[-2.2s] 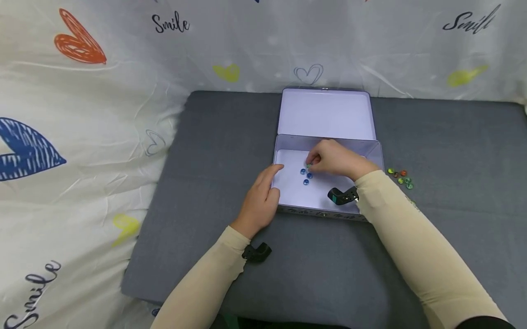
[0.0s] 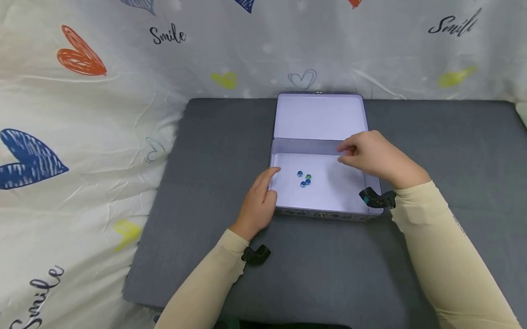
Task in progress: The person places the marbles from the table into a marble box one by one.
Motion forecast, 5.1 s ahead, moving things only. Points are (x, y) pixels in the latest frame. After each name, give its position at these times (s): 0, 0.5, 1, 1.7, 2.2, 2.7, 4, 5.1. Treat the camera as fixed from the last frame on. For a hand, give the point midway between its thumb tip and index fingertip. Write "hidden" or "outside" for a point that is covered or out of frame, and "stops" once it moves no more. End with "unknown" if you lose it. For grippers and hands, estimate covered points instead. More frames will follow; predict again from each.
yellow-green glass marble: hidden hidden hidden (409, 201) (412, 202) (415, 204) (388, 158) (312, 156)
right hand: (338, 157) (364, 156) (384, 161) (400, 187) (405, 199) (411, 206) (383, 161) (309, 160)

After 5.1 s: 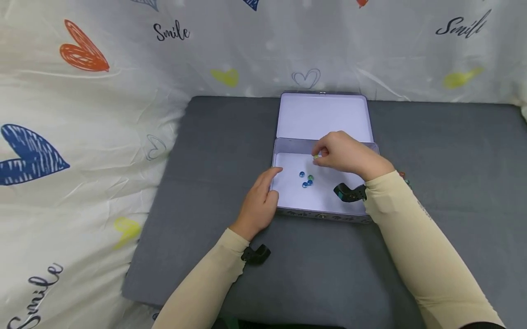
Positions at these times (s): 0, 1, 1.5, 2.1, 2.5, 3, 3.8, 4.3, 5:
yellow-green glass marble: (315, 157) (308, 166) (308, 168) (308, 171) stops
right hand: (312, 160) (304, 170) (305, 171) (305, 169) (305, 164) (315, 159) (366, 159) (377, 161) (391, 167)

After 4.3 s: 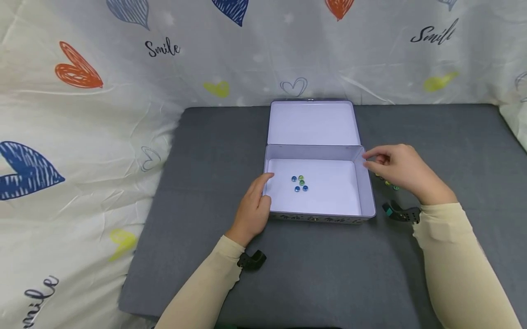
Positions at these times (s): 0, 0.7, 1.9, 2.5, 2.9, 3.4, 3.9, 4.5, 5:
yellow glass marble: (377, 175) (377, 175) (376, 173) (372, 163) (368, 152) (337, 156) (310, 159) (308, 169) (306, 177)
right hand: (363, 162) (377, 167) (375, 174) (372, 165) (367, 155) (337, 159) (310, 161) (306, 170) (306, 177)

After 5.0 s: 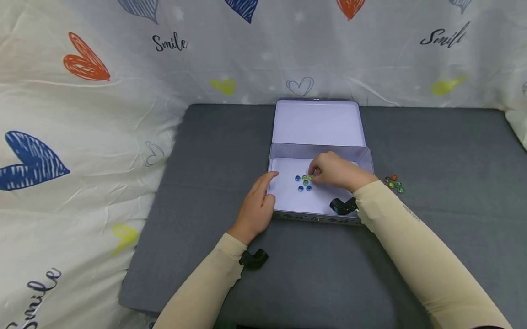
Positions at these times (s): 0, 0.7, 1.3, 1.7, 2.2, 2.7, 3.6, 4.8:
yellow glass marble: (391, 185) (391, 185) (391, 185) (391, 185) (391, 185) (391, 185) (391, 184) (386, 163)
right hand: (310, 178) (310, 173) (328, 166) (350, 164) (379, 162) (390, 174) (391, 185) (385, 165)

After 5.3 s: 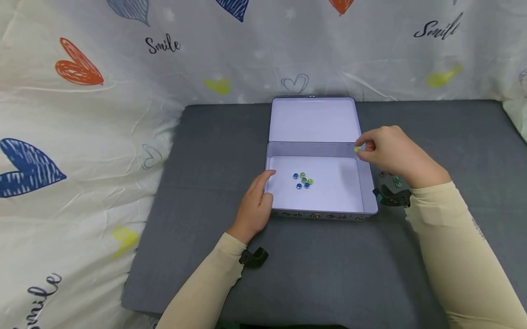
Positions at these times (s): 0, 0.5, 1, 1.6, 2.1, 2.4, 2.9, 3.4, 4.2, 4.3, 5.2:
yellow glass marble: (357, 149) (331, 151) (316, 150) (308, 159) (309, 169) (307, 172) (306, 175) stops
right hand: (358, 151) (331, 153) (316, 152) (307, 162) (307, 171) (306, 173) (305, 172) (313, 161) (373, 157) (378, 159) (399, 183)

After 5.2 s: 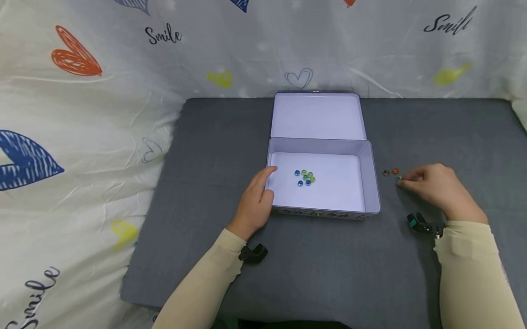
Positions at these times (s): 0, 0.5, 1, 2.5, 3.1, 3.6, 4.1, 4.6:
green glass marble: (399, 183) (400, 183) (387, 167) (327, 149) (305, 151) (306, 160) (306, 165) (307, 168)
right hand: (403, 182) (404, 182) (386, 166) (324, 152) (303, 152) (305, 161) (305, 167) (305, 169)

